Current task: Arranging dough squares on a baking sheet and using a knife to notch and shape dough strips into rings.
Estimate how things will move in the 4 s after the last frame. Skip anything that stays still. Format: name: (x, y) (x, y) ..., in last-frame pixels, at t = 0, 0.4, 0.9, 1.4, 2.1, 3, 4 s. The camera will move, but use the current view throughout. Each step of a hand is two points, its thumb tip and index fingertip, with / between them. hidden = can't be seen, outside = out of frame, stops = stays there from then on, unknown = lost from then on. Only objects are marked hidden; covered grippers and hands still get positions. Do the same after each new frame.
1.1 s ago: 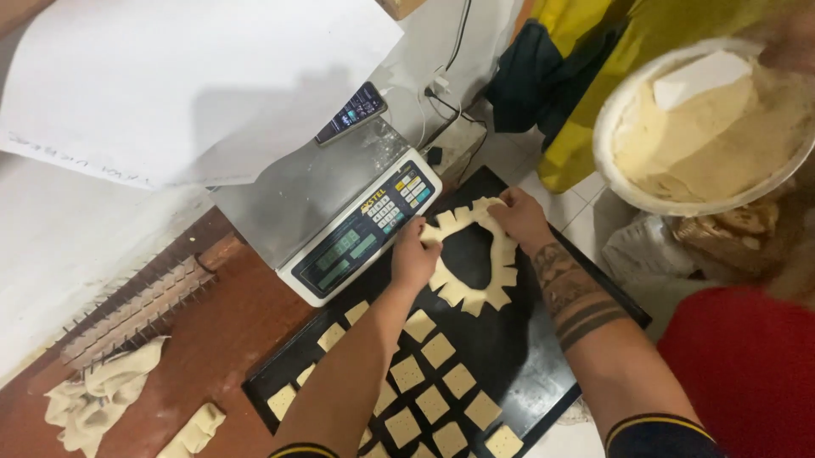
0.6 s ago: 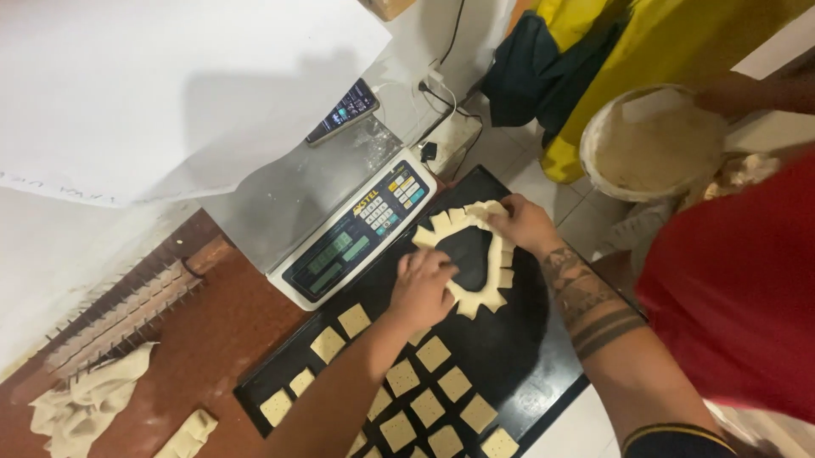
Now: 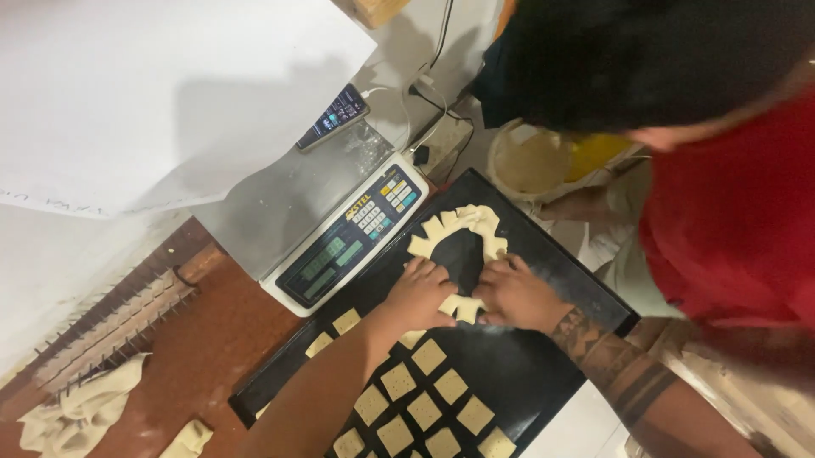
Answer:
small dough square: (475, 415) (475, 415) (475, 415) (475, 415) (475, 415) (460, 409) (360, 294)
left hand: (453, 321)/(453, 289) (429, 240)/(429, 220) (424, 249)/(426, 222) (420, 291)/(438, 282) outside outside outside
right hand: (481, 320)/(479, 295) (480, 244)/(492, 217) (481, 244)/(490, 220) (466, 315)/(456, 289) (503, 452)/(507, 434) (457, 417)/(465, 410) (462, 419)/(476, 419)

